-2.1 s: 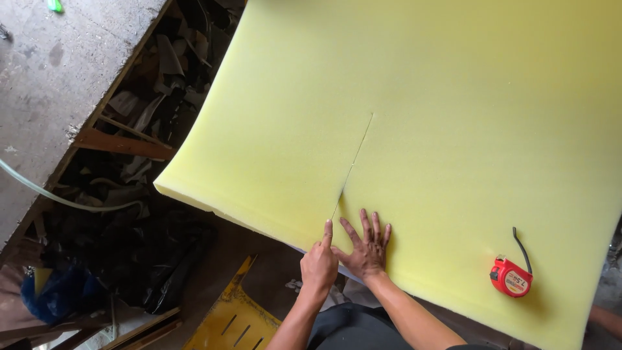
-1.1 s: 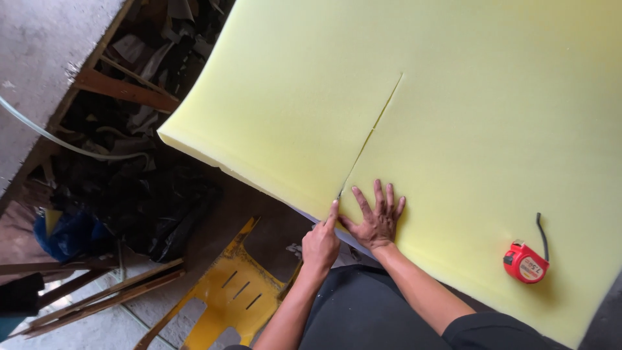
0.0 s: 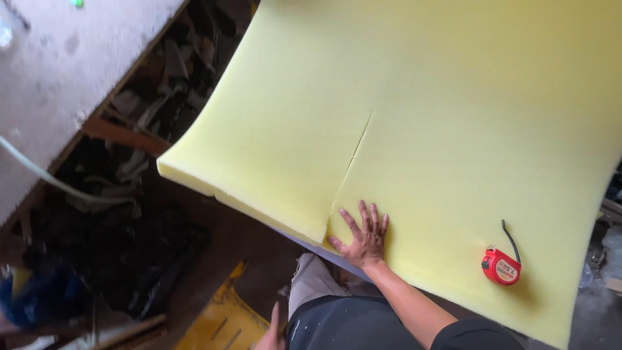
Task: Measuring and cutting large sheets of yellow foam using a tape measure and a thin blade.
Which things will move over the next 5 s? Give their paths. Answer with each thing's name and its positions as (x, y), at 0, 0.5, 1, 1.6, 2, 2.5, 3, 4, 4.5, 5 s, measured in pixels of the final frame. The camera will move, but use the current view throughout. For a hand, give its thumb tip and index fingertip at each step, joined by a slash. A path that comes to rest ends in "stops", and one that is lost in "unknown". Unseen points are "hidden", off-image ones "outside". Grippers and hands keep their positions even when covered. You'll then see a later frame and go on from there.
thin hacksaw blade with red tip: hidden hidden (281, 190) (477, 268) (453, 250) (441, 221) (447, 210) (448, 197) (451, 177) (463, 162)
red tape measure: (502, 266) (502, 266) (497, 267) (438, 291) (402, 295) (383, 297) (384, 298) (382, 308) stops
right hand: (329, 241)/(341, 210) (374, 237)/(390, 219) (471, 269)/(506, 251) (412, 287)/(424, 272) (387, 279)/(396, 271) (388, 271)/(386, 274) (382, 278)/(380, 275) (375, 282)/(370, 284) stops

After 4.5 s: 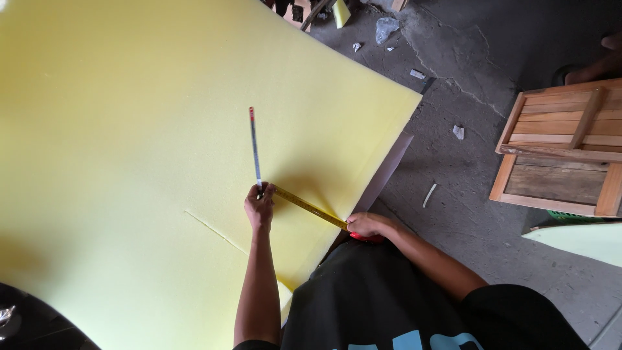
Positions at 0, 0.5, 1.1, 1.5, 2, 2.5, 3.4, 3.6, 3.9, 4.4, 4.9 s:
thin hacksaw blade with red tip: (256, 149) (243, 137) (267, 145) (258, 173) (253, 202) (222, 237) (212, 231) (210, 232) (254, 205) (259, 165) (241, 167)
red tape measure: (364, 235) (363, 239) (361, 240) (362, 240) (363, 245) (362, 245) (300, 229) (303, 231) (330, 252) (346, 260) (349, 260)
left hand: (271, 185)/(271, 186) (260, 176)/(262, 177) (269, 182)/(267, 183) (243, 205)/(242, 200) (229, 231)/(232, 228) (199, 275)/(202, 269) (213, 271)/(213, 266) (211, 271)/(212, 267) (261, 236)/(251, 236) (269, 200)/(270, 208) (254, 197)/(259, 201)
right hand: (348, 228)/(350, 232) (348, 232)/(350, 235) (345, 229)/(345, 230) (346, 229)/(346, 233) (344, 230)/(345, 233) (347, 228)/(350, 223) (298, 212)/(301, 217) (296, 213)/(301, 220) (317, 236)/(321, 244) (331, 250)/(335, 253) (338, 250)/(341, 251)

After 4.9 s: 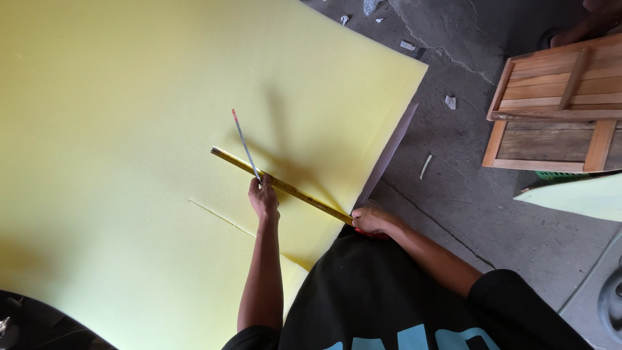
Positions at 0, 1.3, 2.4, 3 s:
thin hacksaw blade with red tip: (246, 147) (200, 135) (169, 150) (156, 180)
left hand: (262, 177)/(267, 180) (232, 161)/(238, 165) (150, 187)/(153, 185) (132, 221)/(138, 214)

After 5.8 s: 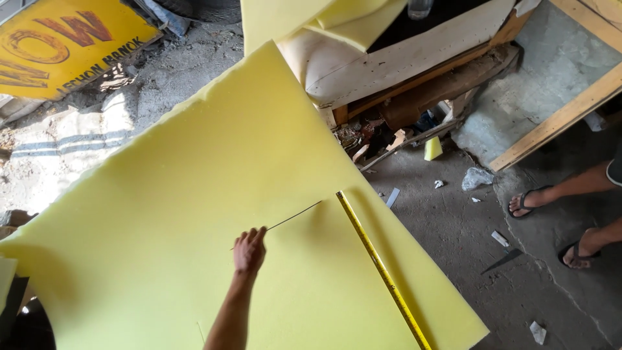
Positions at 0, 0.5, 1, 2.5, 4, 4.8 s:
thin hacksaw blade with red tip: (293, 216) hidden hidden outside (164, 343) outside
large yellow foam sheet: (228, 248) (228, 248) hidden (244, 318) (253, 282) (253, 282)

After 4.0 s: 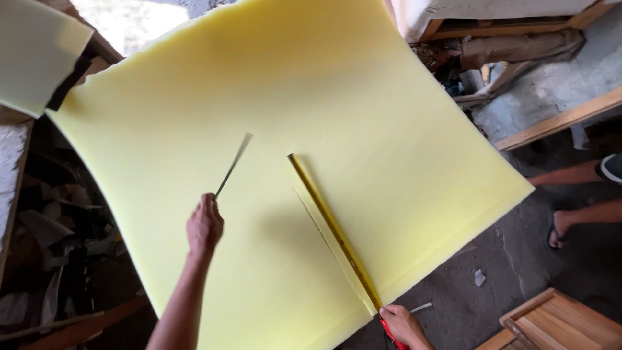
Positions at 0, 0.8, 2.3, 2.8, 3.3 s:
thin hacksaw blade with red tip: (232, 165) (288, 187) stops
red tape measure: (394, 333) (422, 308) hidden hidden (443, 273)
left hand: (215, 206)/(216, 203) (303, 224)/(304, 222) (304, 215)/(305, 211) (303, 216)/(300, 210) (303, 218)/(303, 215)
right hand: (381, 308)/(384, 310) (408, 290)/(417, 277) unknown

